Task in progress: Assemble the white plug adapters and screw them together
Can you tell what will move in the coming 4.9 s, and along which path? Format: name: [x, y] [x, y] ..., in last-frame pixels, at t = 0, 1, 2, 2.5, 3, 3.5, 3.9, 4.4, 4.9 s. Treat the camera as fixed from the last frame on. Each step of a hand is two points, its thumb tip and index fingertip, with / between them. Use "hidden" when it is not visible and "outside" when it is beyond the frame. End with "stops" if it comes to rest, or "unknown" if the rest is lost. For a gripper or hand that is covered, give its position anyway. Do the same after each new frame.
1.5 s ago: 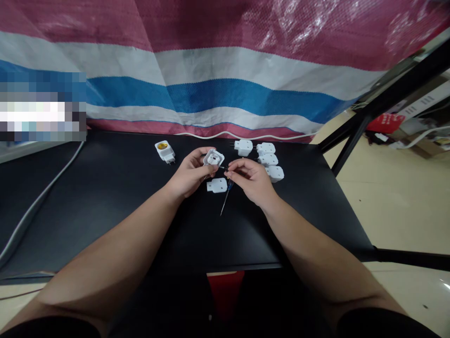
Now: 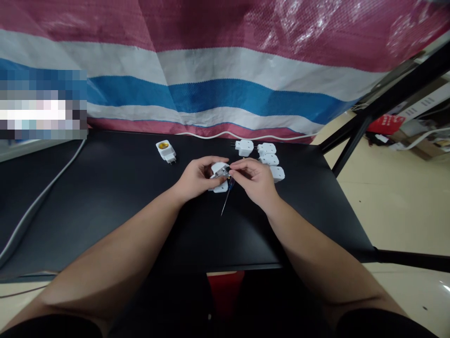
white plug adapter body: [220, 171] [246, 150] [225, 172] [223, 170] [219, 166] [216, 165] [225, 170] [244, 164] [245, 163]
white adapter cover: [220, 188] [218, 183] [220, 166] [221, 166] [218, 162] [215, 161] [224, 167] [244, 158] [244, 158]
small screwdriver: [228, 195] [228, 195] [228, 195] [228, 195] [228, 195] [220, 203] stops
left hand: [228, 181]/[230, 162] [221, 192]/[226, 176] [225, 178]/[225, 160] [225, 178]/[226, 160] [224, 174]/[220, 156] [220, 172]/[215, 157] [225, 178]/[223, 161] [221, 174]/[219, 157] [219, 171]/[219, 163]
right hand: [230, 171]/[230, 169] [255, 149]/[252, 141] [225, 179]/[227, 161] [227, 177]/[226, 157] [233, 174]/[230, 164] [233, 202]/[229, 200] [228, 178]/[221, 167] [248, 166]/[242, 160] [250, 165]/[242, 160]

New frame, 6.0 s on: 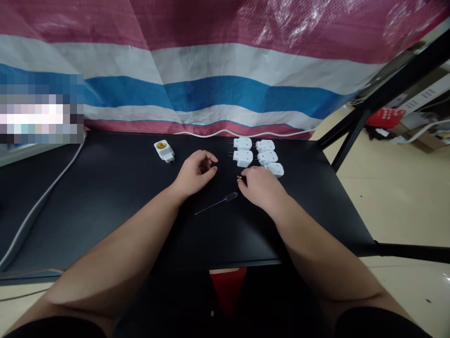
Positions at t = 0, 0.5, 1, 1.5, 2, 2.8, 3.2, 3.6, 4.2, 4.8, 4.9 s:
small screwdriver: [219, 202] [219, 202] [219, 202] [221, 199] [243, 161] [240, 169] [239, 175] [268, 251] hidden hidden hidden
white plug adapter with red switch: [165, 150] [165, 150] [182, 154] [196, 156] [210, 165] [234, 193] [236, 198] [233, 198] [232, 191] stops
left hand: [216, 170]/[217, 163] [216, 170]/[217, 164] [194, 153]/[193, 148] [197, 160]/[200, 150] [215, 171]/[210, 155] [235, 207]/[237, 191] [236, 213]/[244, 193] [235, 210]/[237, 196] [234, 205]/[237, 190] stops
right hand: [240, 178]/[242, 183] [244, 179]/[240, 181] [233, 181]/[231, 182] [227, 201]/[226, 201] [246, 153]/[249, 148] [234, 173]/[241, 157] [238, 174]/[237, 163] [231, 175]/[223, 182] [232, 169]/[226, 172] [236, 168]/[229, 170] [236, 167]/[230, 169]

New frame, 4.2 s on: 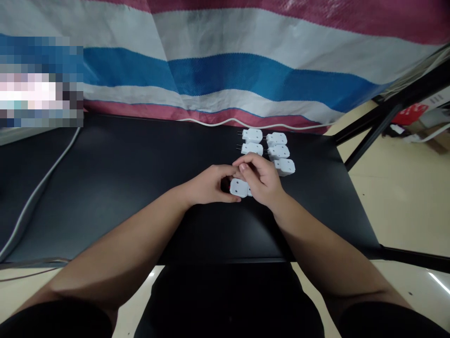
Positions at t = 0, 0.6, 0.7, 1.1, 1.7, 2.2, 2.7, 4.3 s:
right hand: [241, 164]/[234, 166] [245, 162]/[237, 164] [245, 161]/[238, 163] [241, 168]/[234, 170] [240, 172]/[233, 170] stops

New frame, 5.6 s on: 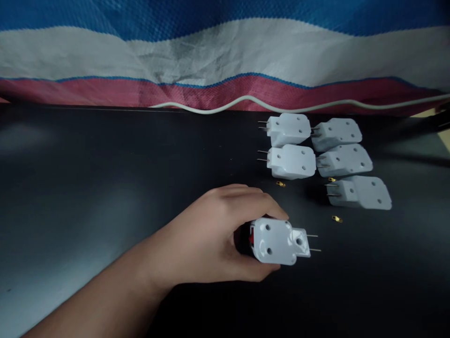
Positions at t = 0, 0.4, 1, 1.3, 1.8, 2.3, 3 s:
left hand: [276, 261]/[291, 235] [274, 262]/[290, 232] [275, 281]/[293, 209] unknown

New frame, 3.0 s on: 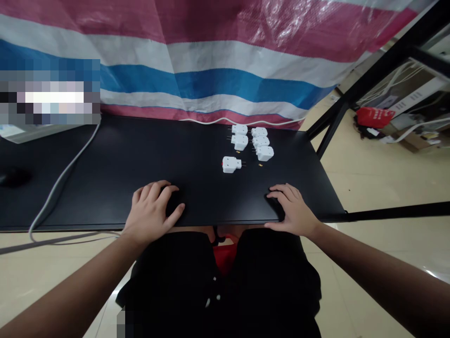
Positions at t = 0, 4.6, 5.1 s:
right hand: [265, 225]/[268, 199] [275, 242]/[274, 208] [269, 234]/[269, 201]

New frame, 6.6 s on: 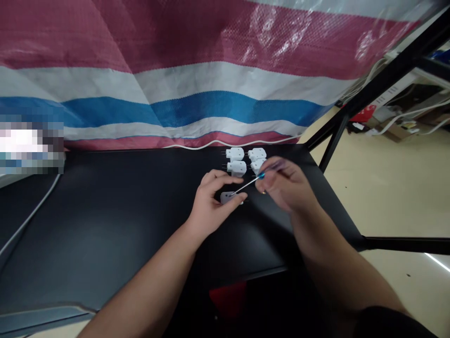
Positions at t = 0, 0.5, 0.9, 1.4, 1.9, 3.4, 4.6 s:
small screwdriver: [261, 176] [258, 167] [236, 194] [230, 184] [246, 182] [246, 187] [246, 197]
white plug adapter with red switch: [229, 198] [224, 197] [224, 194] [222, 196] [228, 205] [234, 207] [235, 212]
left hand: [244, 196]/[241, 181] [227, 206]/[229, 186] [216, 196]/[220, 189] [227, 208]/[230, 190] [227, 215]/[241, 203] [239, 219]/[244, 203] [239, 224]/[243, 210]
right hand: [266, 168]/[264, 168] [255, 169]/[254, 176] [230, 202]/[228, 192] [229, 187]/[232, 189] [246, 181]/[248, 165] [250, 181]/[249, 175] [253, 188]/[247, 192]

